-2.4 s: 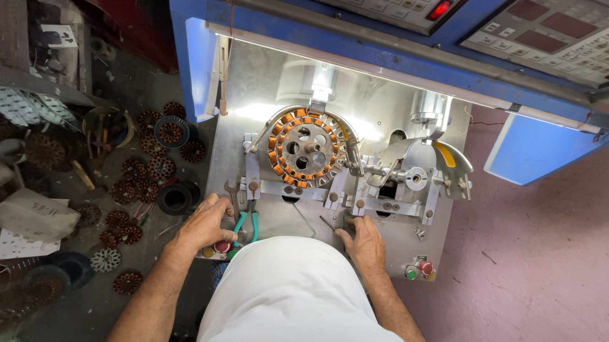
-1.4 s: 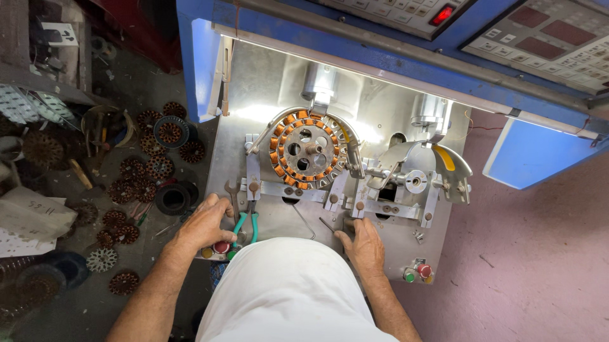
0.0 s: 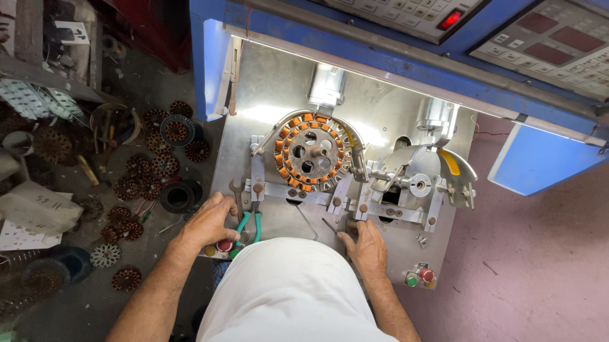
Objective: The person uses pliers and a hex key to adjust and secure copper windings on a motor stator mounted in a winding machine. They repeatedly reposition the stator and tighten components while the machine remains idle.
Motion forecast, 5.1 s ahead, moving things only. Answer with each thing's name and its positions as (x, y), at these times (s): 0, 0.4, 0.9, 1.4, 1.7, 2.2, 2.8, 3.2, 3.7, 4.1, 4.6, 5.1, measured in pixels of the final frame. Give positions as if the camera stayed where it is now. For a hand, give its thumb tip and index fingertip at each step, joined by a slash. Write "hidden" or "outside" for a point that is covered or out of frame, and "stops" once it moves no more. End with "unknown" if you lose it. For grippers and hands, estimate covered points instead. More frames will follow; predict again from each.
dark hex key: (331, 228) (331, 228) (345, 242) (360, 258) (360, 258) hidden hidden hidden hidden hidden hidden hidden
left hand: (238, 240)/(233, 214) (237, 242)/(234, 216) (239, 239)/(235, 212) (240, 233)/(237, 206) (239, 233)/(236, 206) (242, 229)/(233, 208) (248, 228)/(234, 210) (244, 226)/(231, 207) (243, 229)/(230, 208) (242, 231)/(231, 209) (242, 230)/(230, 209) (230, 245)/(232, 215)
right hand: (338, 235)/(353, 227) (340, 242)/(348, 236) (350, 253)/(356, 248) (312, 232)/(316, 227) stops

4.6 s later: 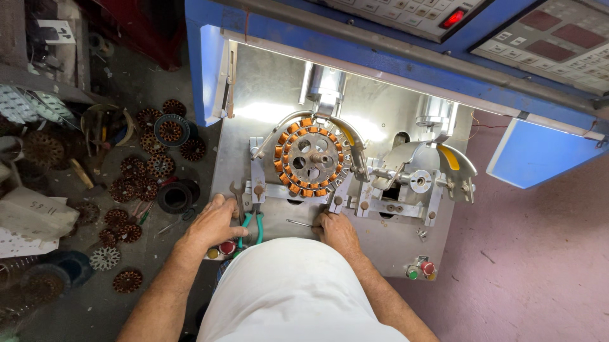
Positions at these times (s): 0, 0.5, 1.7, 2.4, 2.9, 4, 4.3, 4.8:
left hand: (246, 235)/(234, 214) (235, 250)/(236, 221) (248, 236)/(236, 218) stops

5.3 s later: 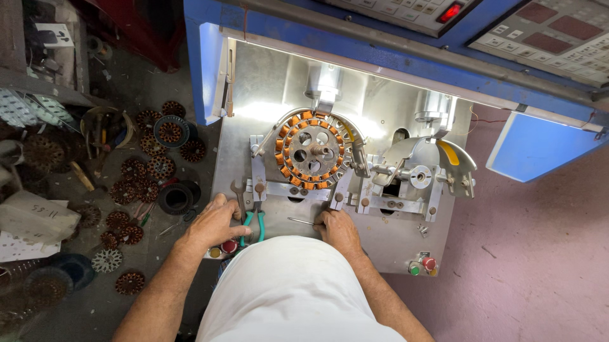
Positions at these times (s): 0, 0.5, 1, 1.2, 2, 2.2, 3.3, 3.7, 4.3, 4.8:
left hand: (249, 234)/(237, 218) (249, 234)/(237, 217) (248, 234)/(237, 218) (248, 234)/(236, 218) (248, 235)/(236, 217) (248, 235)/(236, 217) (254, 194)/(242, 184) (266, 156)/(262, 138) (270, 151)/(272, 134) (271, 153)/(273, 136)
right hand: (316, 229)/(319, 225) (315, 229)/(320, 225) (315, 229)/(319, 225) (315, 229)/(319, 224) (315, 229)/(319, 225) (315, 229)/(319, 225) (333, 208)/(335, 201) (365, 155)/(367, 149) stops

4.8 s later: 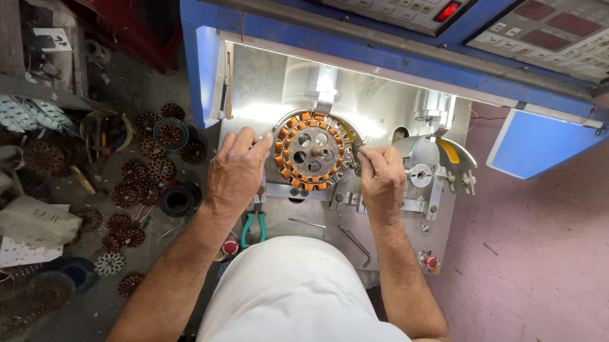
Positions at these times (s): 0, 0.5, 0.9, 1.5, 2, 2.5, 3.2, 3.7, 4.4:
silver hex key: (308, 223) (308, 223) (309, 219) (361, 155) (356, 149) (353, 143) hidden hidden (365, 149)
left hand: (270, 154)/(272, 137) (274, 149)/(275, 132) (278, 154)/(277, 127) (275, 145)/(273, 126) (273, 135)/(266, 147) (274, 134)/(267, 144) (275, 136)/(270, 140) (274, 138)/(270, 137) (271, 149)/(273, 132)
right hand: (361, 154)/(363, 148) (352, 196)/(355, 190) (320, 228)/(321, 225) (367, 172)/(371, 160) (357, 153)/(361, 140) (356, 147)/(359, 139) (354, 144)/(355, 138) (353, 146)/(355, 138) (372, 167)/(373, 155)

